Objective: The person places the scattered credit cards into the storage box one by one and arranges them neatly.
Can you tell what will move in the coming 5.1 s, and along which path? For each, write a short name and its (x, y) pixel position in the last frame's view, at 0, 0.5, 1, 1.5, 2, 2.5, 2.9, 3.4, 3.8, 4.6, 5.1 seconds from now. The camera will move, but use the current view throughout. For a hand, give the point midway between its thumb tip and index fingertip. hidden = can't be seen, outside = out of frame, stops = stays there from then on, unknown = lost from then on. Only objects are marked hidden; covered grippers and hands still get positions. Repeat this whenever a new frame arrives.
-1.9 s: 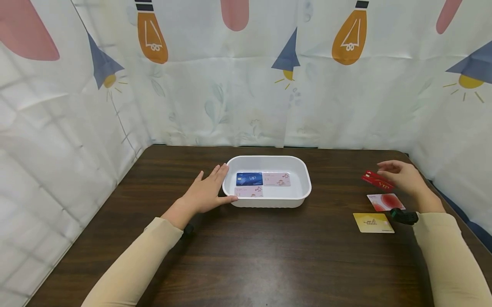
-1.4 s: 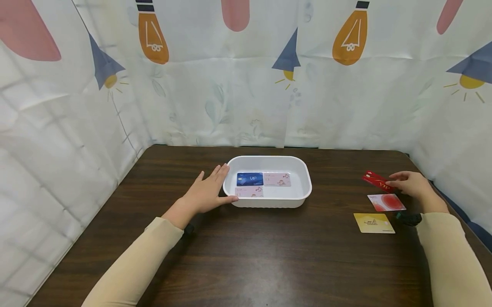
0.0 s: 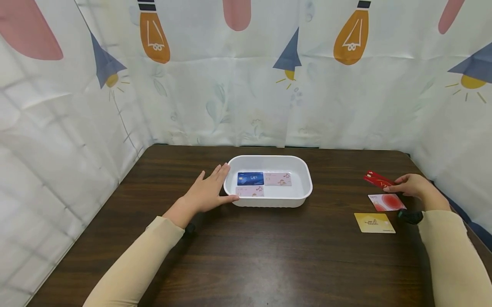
red VIP card: (380, 181) (381, 180) (381, 180) (378, 177) (370, 165) (348, 161) (330, 162) (311, 166) (299, 170) (283, 174) (280, 181)
right hand: (388, 188) (389, 187) (390, 182) (388, 175) (380, 163) (359, 159) (340, 159) (321, 163) (306, 167) (287, 170) (281, 175)

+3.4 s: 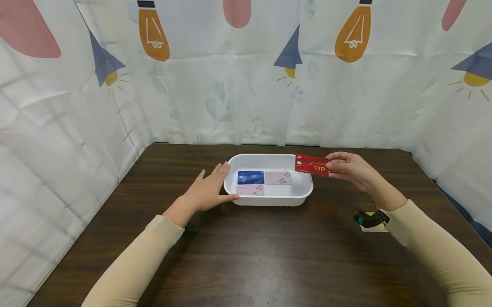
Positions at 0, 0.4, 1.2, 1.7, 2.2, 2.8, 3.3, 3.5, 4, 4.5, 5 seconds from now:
red VIP card: (312, 165) (300, 169) (283, 173) (280, 180) (280, 183) (282, 183) (280, 188) stops
right hand: (321, 162) (306, 166) (288, 169) (282, 174) (280, 177) (280, 182) (279, 191) (279, 193) (278, 193) (278, 193) (278, 181)

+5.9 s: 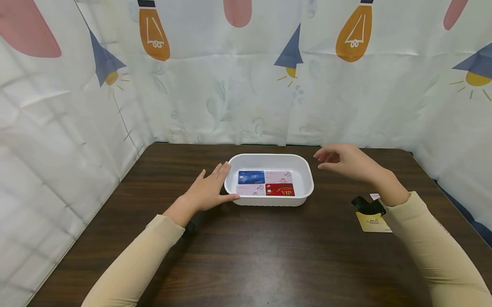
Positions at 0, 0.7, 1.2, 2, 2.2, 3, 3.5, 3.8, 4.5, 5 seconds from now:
white card with red gradient circles: (375, 196) (375, 196) (375, 196) (388, 200) (390, 200) (388, 200) (385, 196) (388, 186) (390, 178) (387, 169)
right hand: (312, 165) (350, 183) (374, 190) (393, 201) (395, 201) (395, 202) (392, 196) (397, 193) (402, 180) (400, 169)

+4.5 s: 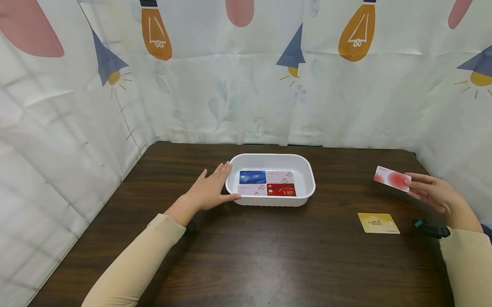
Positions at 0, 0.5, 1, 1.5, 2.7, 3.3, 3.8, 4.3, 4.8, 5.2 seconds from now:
white card with red gradient circles: (392, 179) (390, 170) (371, 160) (341, 162) (287, 164) (268, 169) (258, 170) (254, 173) stops
right hand: (404, 181) (403, 170) (383, 159) (349, 159) (292, 160) (272, 164) (261, 166) (257, 168) (255, 169) (255, 172)

